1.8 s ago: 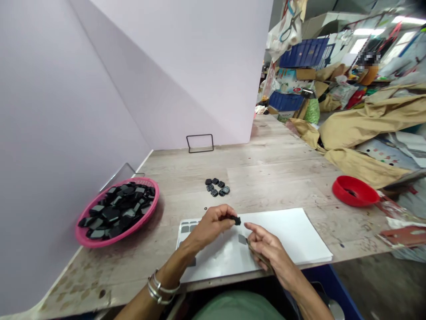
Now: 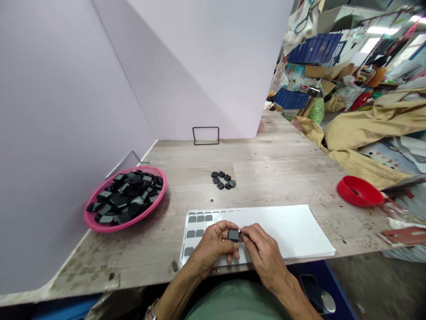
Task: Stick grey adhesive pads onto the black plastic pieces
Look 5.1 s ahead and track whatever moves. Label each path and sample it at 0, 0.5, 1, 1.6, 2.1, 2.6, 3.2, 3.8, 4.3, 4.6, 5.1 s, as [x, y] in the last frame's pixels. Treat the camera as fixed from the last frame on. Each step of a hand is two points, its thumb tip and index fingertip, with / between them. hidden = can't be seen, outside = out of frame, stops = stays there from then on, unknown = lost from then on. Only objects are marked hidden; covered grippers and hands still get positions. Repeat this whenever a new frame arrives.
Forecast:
white backing sheet with grey pads: [256, 232] [256, 232] [259, 236] [257, 242] stops
small metal picking tool: [242, 235] [242, 231] [217, 231] [214, 235] [225, 234] [237, 236] [237, 232] [237, 237] [242, 251] [241, 252] [242, 234]
black plastic piece: [216, 180] [216, 180] [216, 180] [216, 180] [216, 180] [212, 186] [207, 193] [219, 222] [233, 231] [230, 232] [231, 236]
grey adhesive pad: [209, 232] [209, 232] [209, 232] [207, 236] [218, 236] [231, 235] [231, 234] [231, 237] [232, 236] stops
left hand: [240, 246]/[238, 230] [215, 221]/[214, 220] [202, 225]/[204, 225] [201, 226]/[203, 227] [134, 200]/[140, 195] [212, 183]/[219, 176] [209, 196]/[208, 194] [221, 220]/[222, 222] [237, 232]/[236, 224] [241, 241]/[237, 226] [241, 250]/[237, 231]
right hand: [249, 237]/[239, 237] [250, 234]/[242, 235] [223, 233]/[221, 233] [215, 234]/[216, 238] [227, 235]/[229, 240] [242, 233]/[241, 240] [242, 230]/[240, 235] [239, 233]/[229, 222] [245, 251]/[232, 227] [246, 249]/[235, 234] [248, 236]/[238, 233]

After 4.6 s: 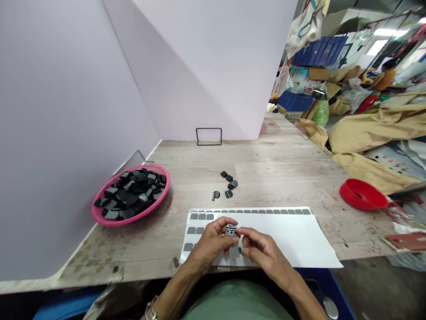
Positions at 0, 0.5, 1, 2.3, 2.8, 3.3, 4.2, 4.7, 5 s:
white backing sheet with grey pads: [260, 238] [260, 238] [260, 238] [260, 238] [250, 235] [258, 231] stops
small metal picking tool: [241, 250] [242, 232] [241, 234] [270, 229] [343, 270] [334, 249] [219, 214] [225, 218] [229, 221]
grey adhesive pad: hidden hidden hidden [212, 215] [212, 215] [212, 215] [212, 215] [212, 216] [224, 222]
left hand: [241, 240]/[237, 225] [241, 248]/[237, 230] [242, 248]/[239, 230] [157, 200]/[147, 182] [204, 256]/[208, 232] [217, 265]/[215, 232] [220, 254]/[220, 222] [221, 252]/[220, 223] [215, 234]/[216, 217]
right hand: [245, 248]/[235, 233] [248, 234]/[238, 232] [246, 236]/[240, 238] [274, 229]/[268, 222] [344, 263]/[348, 250] [335, 243]/[335, 232] [223, 214]/[222, 216] [218, 214]/[217, 217] [232, 219]/[233, 226]

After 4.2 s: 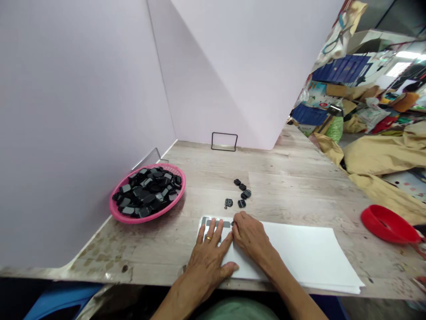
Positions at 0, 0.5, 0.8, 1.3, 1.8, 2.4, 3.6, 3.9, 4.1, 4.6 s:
small metal picking tool: [232, 223] [241, 229] [247, 234] [275, 253] [261, 279] [264, 264] [260, 256] [253, 257] [247, 255] [226, 240]
black plastic piece: [229, 203] [229, 203] [229, 203] [235, 200] [250, 250] [247, 249] [249, 254] [245, 253] hidden hidden
grey adhesive pad: [227, 224] [226, 224] [241, 233] [268, 251] [254, 280] [258, 264] [251, 253] [246, 253] hidden hidden
left hand: [231, 266]/[234, 232] [232, 265]/[233, 232] [229, 244]/[229, 225] [237, 205]/[240, 204] [258, 264]/[257, 241] [256, 265]/[255, 244] [261, 270]/[257, 249] [256, 258]/[253, 253] [233, 238]/[232, 237] [217, 226]/[220, 228]
right hand: [237, 224]/[235, 226] [233, 223]/[232, 227] [251, 232]/[250, 239] [279, 253]/[270, 248] [265, 279]/[249, 247] [269, 264]/[258, 250] [266, 258]/[254, 255] [258, 260]/[249, 261] [256, 258]/[248, 260] [231, 241]/[227, 242]

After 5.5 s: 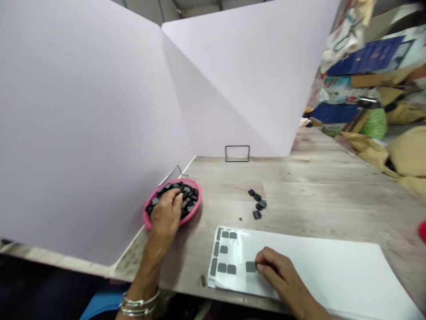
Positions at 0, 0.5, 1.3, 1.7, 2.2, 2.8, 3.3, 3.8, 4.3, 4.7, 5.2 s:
white backing sheet with grey pads: [301, 271] [301, 271] [301, 271] [301, 271] [301, 271] [301, 271] [301, 271] [301, 271] [301, 271] [301, 271] [317, 279]
small metal picking tool: [257, 266] [270, 271] [283, 274] [287, 289] [288, 264] [283, 267] [283, 263] [282, 266] [277, 268] [273, 264] [262, 245]
black plastic piece: [257, 214] [262, 214] [267, 260] [270, 260] [274, 262] [273, 265] [272, 263] [272, 264] [272, 267] hidden hidden
grey adhesive pad: [250, 267] [263, 272] [277, 275] [282, 291] [279, 261] [274, 263] [274, 260] [272, 263] [271, 265] hidden hidden
left hand: [182, 195]/[183, 192] [263, 217]/[263, 213] [271, 254]/[267, 248] [279, 278]/[274, 254] [281, 278]/[280, 258] [278, 279]/[281, 260] [279, 274]/[278, 258] [277, 278]/[279, 260] [276, 263]/[278, 265] [182, 201]/[183, 193] [246, 274]/[248, 250]
right hand: [259, 265]/[262, 275] [275, 271]/[273, 276] [285, 274]/[270, 254] [292, 290]/[273, 266] [296, 268]/[284, 256] [290, 270]/[279, 267] [291, 267]/[280, 264] [288, 270]/[278, 268] [284, 270]/[274, 269] [280, 267]/[274, 264] [268, 245]/[266, 248]

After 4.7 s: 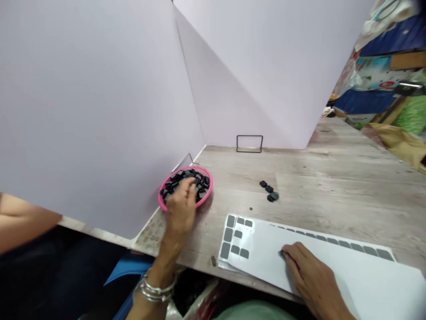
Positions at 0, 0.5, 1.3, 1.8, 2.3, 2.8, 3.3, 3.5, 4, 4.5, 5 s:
white backing sheet with grey pads: [319, 271] [329, 272] [324, 271] [312, 263] stops
small metal picking tool: [282, 253] [272, 234] [254, 220] [293, 244] [318, 258] [304, 258] [292, 280] [299, 278] [295, 260] [297, 258] [292, 257]
black plastic piece: hidden hidden hidden hidden [274, 197] [267, 219] [274, 252] [276, 249] [277, 248] [279, 249] [282, 255]
grey adhesive pad: [248, 223] [248, 223] [268, 233] [285, 242] [307, 254] [295, 254] [283, 279] [290, 277] [285, 258] [286, 256] [281, 252]
left hand: [195, 186]/[195, 178] [255, 259]/[257, 237] [253, 259]/[259, 239] [257, 237]/[257, 236] [274, 199]/[274, 198] [263, 221]/[272, 224] [285, 272]/[284, 244] [290, 268]/[286, 247] [287, 263]/[284, 246] [289, 264]/[288, 247] [289, 269]/[290, 250]
right hand: [291, 257]/[283, 253] [279, 235]/[276, 238] [254, 221]/[253, 223] [295, 242]/[295, 251] [322, 258]/[319, 265] [307, 259]/[294, 244] [299, 284]/[280, 255] [305, 282]/[287, 255] [300, 263]/[289, 250] [302, 261]/[292, 250] [302, 261]/[288, 256]

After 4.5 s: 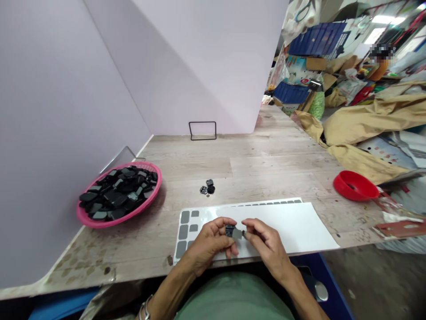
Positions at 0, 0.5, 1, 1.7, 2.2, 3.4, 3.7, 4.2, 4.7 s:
small metal picking tool: [244, 233] [241, 233] [239, 234] [234, 228] [212, 237] [229, 231] [238, 229] [238, 226] [233, 230]
black plastic piece: [204, 189] [204, 189] [204, 189] [204, 189] [204, 189] [204, 189] [201, 191] [218, 228] [223, 233]
grey adhesive pad: hidden hidden hidden [202, 247] [202, 247] [223, 231] [231, 230] [230, 226] [225, 230]
left hand: [237, 241]/[237, 226] [238, 245]/[239, 228] [238, 246]/[239, 229] [165, 202]/[171, 196] [199, 250]/[200, 220] [200, 195]/[200, 186] [203, 193]/[203, 193] [226, 237]/[223, 219] [231, 244]/[228, 227]
right hand: [248, 233]/[241, 227] [248, 234]/[238, 233] [246, 236]/[236, 235] [237, 229]/[233, 227] [219, 237]/[216, 241] [232, 228]/[232, 237] [242, 227]/[237, 232] [244, 228]/[236, 227] [242, 231]/[231, 232]

